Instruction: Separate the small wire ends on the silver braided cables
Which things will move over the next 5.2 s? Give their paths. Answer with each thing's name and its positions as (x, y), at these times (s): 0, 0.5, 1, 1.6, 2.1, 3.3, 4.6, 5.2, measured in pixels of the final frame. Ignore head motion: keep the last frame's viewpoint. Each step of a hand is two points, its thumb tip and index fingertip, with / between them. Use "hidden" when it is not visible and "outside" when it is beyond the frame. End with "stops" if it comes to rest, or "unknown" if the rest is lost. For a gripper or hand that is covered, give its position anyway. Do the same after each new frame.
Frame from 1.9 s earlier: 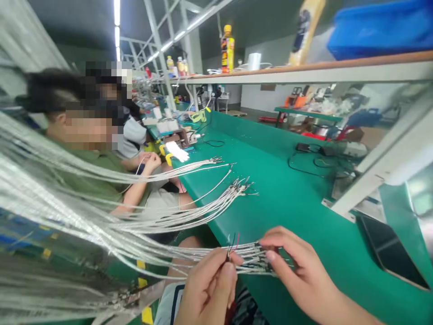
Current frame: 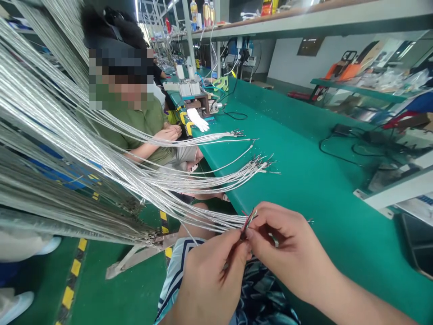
silver braided cable: (243, 235) (250, 234) (236, 235) (248, 242) (244, 232) (247, 239) (244, 241) (245, 243)
left hand: (241, 243)/(250, 252) (245, 244)/(253, 249) (242, 241)/(248, 243) (250, 246)/(261, 252) (249, 243)/(258, 249) (250, 244)/(258, 247) (251, 239)/(257, 251) (248, 243)/(259, 257)
right hand: (250, 233)/(252, 246) (254, 231)/(261, 237) (265, 198)/(262, 203) (250, 229)/(260, 237) (241, 234)/(251, 237) (252, 221)/(260, 229) (296, 199)/(312, 190) (246, 232)/(258, 246)

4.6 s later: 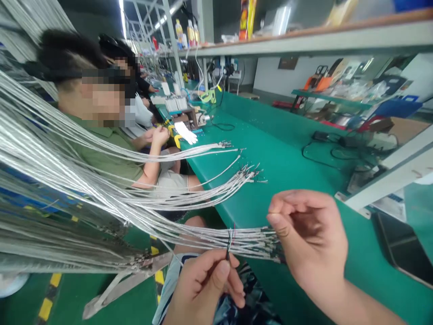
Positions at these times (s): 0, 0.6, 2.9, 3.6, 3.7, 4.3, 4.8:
silver braided cable: (228, 255) (227, 258) (248, 270) (240, 265) (239, 265) (234, 261) (230, 256)
right hand: (271, 211)/(283, 202) (225, 248)/(238, 261) (249, 239)/(258, 271) (254, 239)/(247, 231) (250, 243)/(242, 240) (263, 250)/(255, 257) (264, 240)/(249, 241)

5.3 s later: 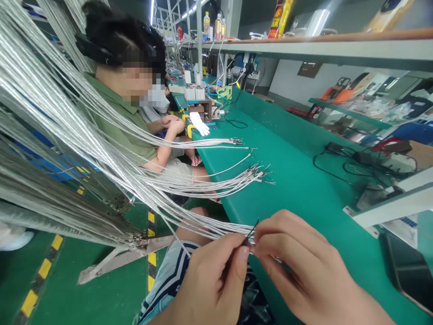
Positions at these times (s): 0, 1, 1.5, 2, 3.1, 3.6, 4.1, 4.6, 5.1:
silver braided cable: (245, 242) (235, 248) (244, 245) (250, 260) (253, 283) (241, 265) (231, 248) (228, 242) (228, 239)
left hand: (244, 247)/(251, 262) (235, 251)/(246, 257) (245, 245)/(251, 269) (244, 269)/(258, 265) unknown
right hand: (263, 252)/(259, 258) (323, 225)/(357, 240) (262, 221)/(262, 233) (266, 254)/(273, 255) (278, 289)/(270, 276) unknown

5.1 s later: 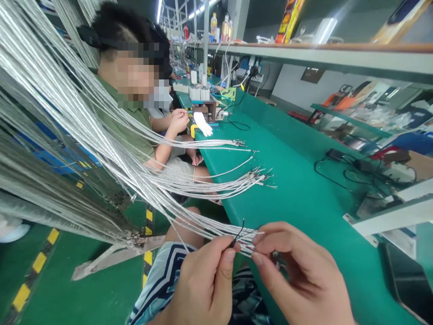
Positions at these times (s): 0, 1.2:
silver braided cable: (233, 244) (239, 258)
left hand: (228, 254)/(241, 245) (231, 268)/(238, 254)
right hand: (259, 252)/(261, 260) (278, 260)/(291, 263)

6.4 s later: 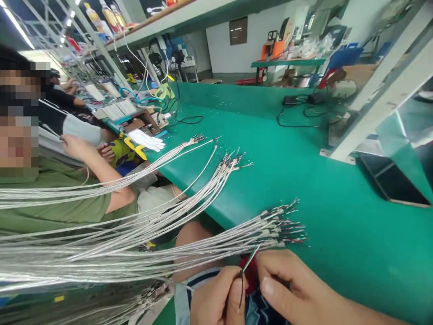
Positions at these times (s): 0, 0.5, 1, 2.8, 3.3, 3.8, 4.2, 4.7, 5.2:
silver braided cable: hidden hidden hidden hidden hidden (268, 243) (266, 246) (265, 249) (273, 262)

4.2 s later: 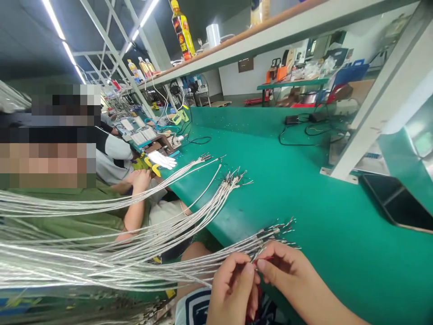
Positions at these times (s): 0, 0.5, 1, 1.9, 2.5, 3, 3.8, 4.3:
silver braided cable: (254, 263) (253, 266) (259, 279) (257, 267) (251, 277) (254, 275) (259, 279) (261, 276)
left hand: (256, 261)/(255, 271) (259, 265)/(260, 278) (263, 288)/(262, 292) (261, 276)/(263, 283) (252, 270)/(257, 292) (257, 276)/(260, 287) (262, 280)/(266, 297) (264, 273)/(266, 288)
right hand: (258, 261)/(260, 275) (259, 261)/(259, 272) (261, 281)/(264, 283) (257, 267)/(266, 277) (300, 219)/(300, 225) (259, 267)/(266, 277) (261, 263)/(268, 276) (264, 266)/(262, 269)

